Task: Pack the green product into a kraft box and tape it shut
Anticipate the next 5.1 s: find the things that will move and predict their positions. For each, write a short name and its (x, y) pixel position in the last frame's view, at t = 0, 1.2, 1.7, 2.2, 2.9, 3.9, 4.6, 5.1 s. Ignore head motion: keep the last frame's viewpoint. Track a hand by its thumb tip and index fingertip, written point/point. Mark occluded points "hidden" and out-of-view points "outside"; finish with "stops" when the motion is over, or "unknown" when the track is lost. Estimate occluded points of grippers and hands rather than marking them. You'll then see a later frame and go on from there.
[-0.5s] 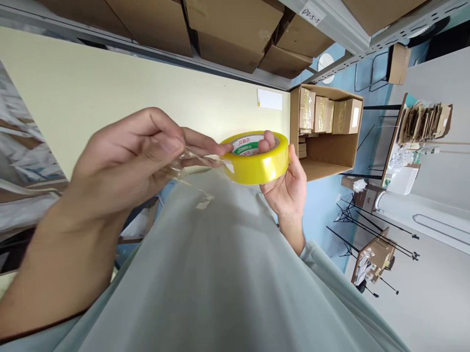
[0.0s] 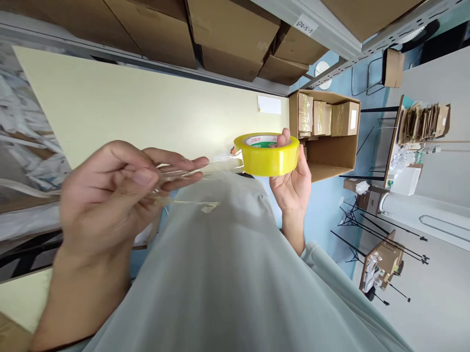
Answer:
yellow packing tape roll: (267, 154) (248, 155) (255, 154) (271, 145) (268, 133) (246, 125) (243, 131) (251, 136)
strip of clear tape: (187, 174) (141, 216) (184, 154) (204, 148) (223, 143) (207, 124) (212, 122) (209, 131)
left hand: (171, 170)/(158, 179) (120, 226)/(99, 244) (166, 145)/(145, 147) unknown
right hand: (298, 141)/(285, 130) (196, 181)/(217, 150) (237, 161)/(249, 162) (262, 148)/(282, 151) (259, 139)/(277, 139) (235, 125)/(247, 126) (239, 132)/(248, 132) (248, 141)/(252, 138)

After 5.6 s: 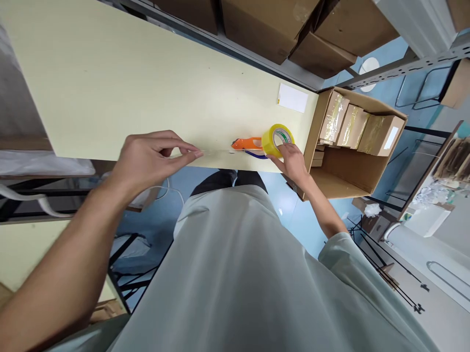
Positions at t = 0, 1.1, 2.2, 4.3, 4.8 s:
yellow packing tape roll: (278, 141) (255, 112) (255, 112) (268, 124) (278, 127)
orange and blue tape dispenser: (248, 147) (252, 146) (246, 126) (265, 146) (267, 153)
strip of clear tape: (217, 152) (203, 129) (193, 126) hidden hidden
left hand: (200, 149)/(198, 153) (185, 127)/(186, 129) (174, 123)/(175, 131) unknown
right hand: (266, 152)/(271, 150) (249, 157)/(254, 154) (248, 139)/(251, 134) (256, 168)/(262, 134) (257, 170)/(269, 144)

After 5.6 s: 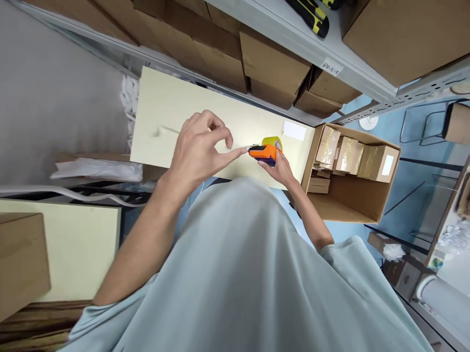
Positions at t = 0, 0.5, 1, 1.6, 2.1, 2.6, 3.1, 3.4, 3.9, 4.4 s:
yellow packing tape roll: (272, 145) (268, 150) (257, 150) (226, 158) (216, 172) (214, 171) (227, 165) (248, 151) (264, 151) (262, 148)
orange and blue tape dispenser: (263, 154) (260, 166) (255, 169) (234, 172) (243, 172) (245, 162) (254, 159) (241, 178) (248, 178) (249, 175)
strip of clear tape: hidden hidden hidden (189, 134) (188, 119) (200, 115) (215, 116) (203, 118) (199, 134) (197, 146)
left hand: (244, 147)/(234, 149) (221, 172)/(198, 182) (201, 162)/(197, 172) (193, 124)/(164, 122) (186, 98)/(165, 97) (195, 93)/(175, 90) (214, 96)/(189, 93) (204, 95)/(152, 106) (217, 158)/(209, 164) (214, 161)/(210, 156)
right hand: (255, 162)/(266, 150) (251, 175)/(262, 165) (246, 180)/(257, 167) (226, 185)/(231, 172) (238, 198)/(231, 191) (248, 178)/(226, 181) (252, 174)/(236, 177) (225, 192)/(240, 176) (245, 178)/(249, 174) (246, 178)/(248, 169)

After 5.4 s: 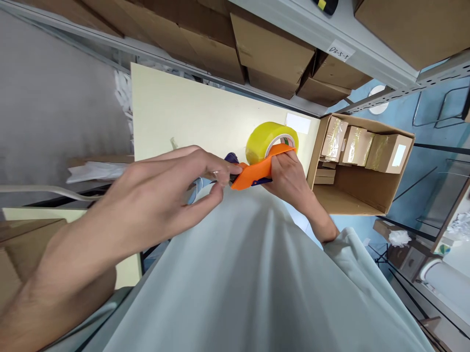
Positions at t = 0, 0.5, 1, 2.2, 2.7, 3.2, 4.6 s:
yellow packing tape roll: (272, 143) (260, 152) (274, 152) (291, 141) (287, 143) (294, 149) (265, 147)
orange and blue tape dispenser: (256, 170) (251, 169) (261, 163) (270, 155) (268, 159) (277, 154) (258, 151)
strip of clear tape: (209, 177) (207, 170) (202, 167) hidden (241, 202) (227, 161) (169, 112)
left hand: (220, 181)/(222, 189) (207, 182)/(216, 189) (194, 163)/(188, 147) unknown
right hand: (254, 170)/(260, 169) (244, 181)/(247, 165) (254, 172)/(259, 158) (263, 164)/(274, 153) (268, 166)/(275, 160) (267, 165)/(286, 155) (255, 157)/(266, 151)

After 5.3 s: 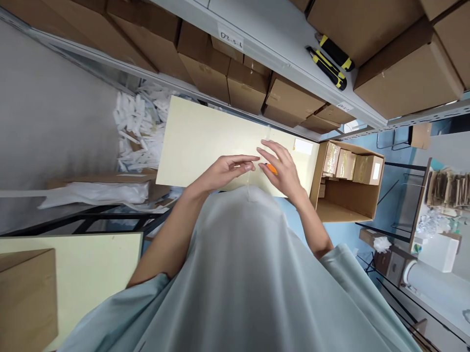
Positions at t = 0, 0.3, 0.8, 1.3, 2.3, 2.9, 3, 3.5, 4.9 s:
strip of clear tape: (253, 166) (258, 172) (229, 157) (108, 129) (201, 113) (280, 82) (282, 72) (278, 74) (133, 129)
left hand: (256, 167)/(258, 161) (252, 168)/(252, 159) (234, 163)/(228, 150) (80, 118)/(73, 112) (202, 111)/(208, 123) (281, 79)/(277, 83) (280, 76)/(277, 79) (275, 76)/(274, 76) (108, 119)/(128, 120)
right hand: (263, 165)/(257, 158) (265, 162)/(262, 165) (225, 150)/(232, 149) (104, 124)/(140, 134) (188, 106)/(200, 110) (284, 76)/(281, 80) (287, 73)/(283, 74) (283, 78)/(281, 81) (147, 132)/(158, 144)

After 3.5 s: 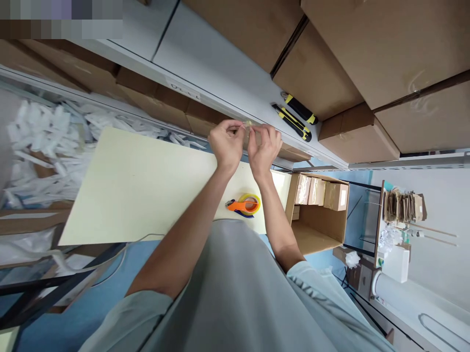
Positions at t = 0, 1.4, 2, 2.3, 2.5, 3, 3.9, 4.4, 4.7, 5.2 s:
yellow packing tape roll: (250, 203) (250, 203) (250, 203) (252, 203) (252, 202) (253, 206) (255, 224) (267, 233) (272, 238) (273, 243)
orange and blue tape dispenser: (241, 207) (241, 207) (241, 207) (242, 207) (241, 207) (254, 210) (245, 245) (253, 268) (254, 277) (258, 288)
strip of clear tape: (247, 124) (25, 186) hidden hidden hidden hidden hidden hidden hidden hidden
left hand: (243, 126)/(243, 126) outside/(18, 172) (221, 209)/(223, 201) (225, 208)/(228, 201) (222, 210)/(225, 204) (240, 224)/(238, 218) (216, 253)/(221, 244) (222, 308)/(262, 328) unknown
right hand: (252, 129)/(251, 130) (51, 190)/(72, 201) (243, 219)/(249, 206) (242, 212)/(247, 204) (243, 211)/(247, 205) (246, 218)/(247, 207) (230, 250)/(231, 235) (248, 251)/(247, 244) (253, 259)/(257, 248) (255, 262)/(260, 253)

